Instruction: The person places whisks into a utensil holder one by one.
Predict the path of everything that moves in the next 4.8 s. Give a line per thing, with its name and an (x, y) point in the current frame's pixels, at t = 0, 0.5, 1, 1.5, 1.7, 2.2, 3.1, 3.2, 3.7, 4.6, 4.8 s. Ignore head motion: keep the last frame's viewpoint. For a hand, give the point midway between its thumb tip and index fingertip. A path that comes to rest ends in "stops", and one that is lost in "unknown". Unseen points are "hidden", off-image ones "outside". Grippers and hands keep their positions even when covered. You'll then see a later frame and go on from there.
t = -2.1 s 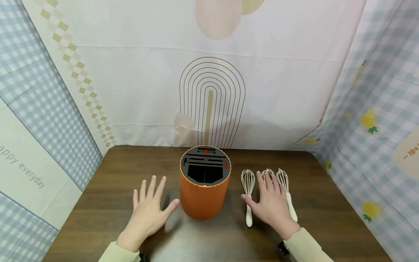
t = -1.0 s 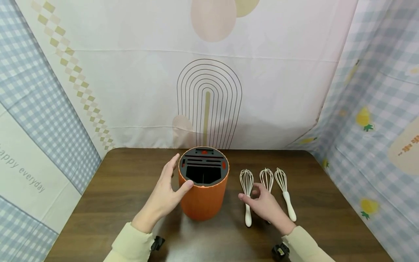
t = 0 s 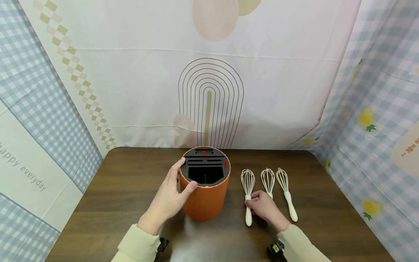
white whisk: (248, 196) (248, 197) (248, 198) (257, 185) (257, 182) (261, 161) (252, 146) (249, 144) (236, 145) (218, 149) (217, 151)
right hand: (249, 200) (249, 202) (250, 202) (258, 189) (257, 185) (259, 167) (249, 150) (246, 149) (233, 149) (218, 151) (217, 152)

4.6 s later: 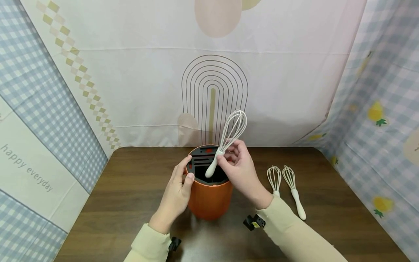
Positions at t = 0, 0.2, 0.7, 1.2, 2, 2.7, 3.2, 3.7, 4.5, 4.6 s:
white whisk: (223, 147) (221, 149) (218, 153) (212, 159) (204, 170) stops
right hand: (223, 149) (222, 150) (219, 152) (215, 155) (209, 164) (262, 166) (277, 184) (277, 190) (278, 194) (278, 195)

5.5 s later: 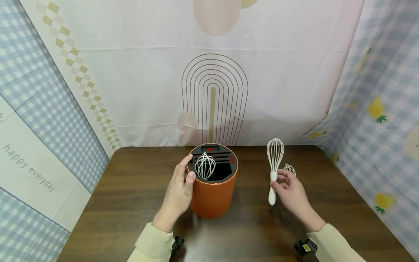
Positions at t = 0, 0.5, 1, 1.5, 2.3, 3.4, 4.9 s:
white whisk: (274, 172) (270, 159) (266, 150) (259, 143) (236, 147) (226, 155) (219, 165)
right hand: (274, 176) (270, 162) (266, 154) (259, 147) (235, 151) (228, 158) (221, 164)

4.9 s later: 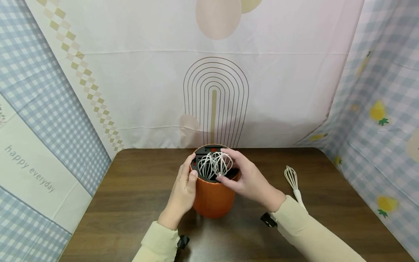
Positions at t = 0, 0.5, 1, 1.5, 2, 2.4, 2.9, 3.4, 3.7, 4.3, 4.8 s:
right hand: (222, 165) (226, 166) (218, 169) (229, 164) (260, 168) (284, 178) (296, 186) (298, 191) (299, 194) stops

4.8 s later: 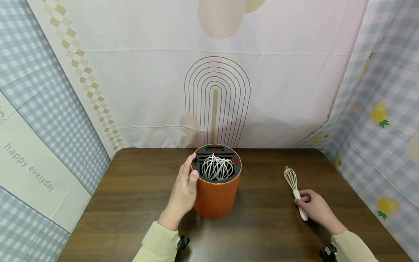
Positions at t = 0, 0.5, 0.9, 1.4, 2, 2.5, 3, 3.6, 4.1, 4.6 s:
white whisk: (296, 193) (298, 191) (302, 180) (300, 172) (294, 163) (281, 158) (274, 146) (265, 143) (259, 146) (249, 147)
right hand: (299, 197) (300, 194) (302, 183) (298, 176) (290, 168) (278, 163) (268, 151) (257, 147) (252, 147) (242, 149)

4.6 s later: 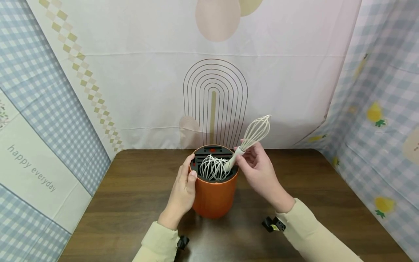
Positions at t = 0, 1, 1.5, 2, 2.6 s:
white whisk: (244, 147) (230, 155) (230, 155) (228, 159) (227, 166)
right hand: (240, 149) (236, 153) (240, 137) (235, 150) (232, 162)

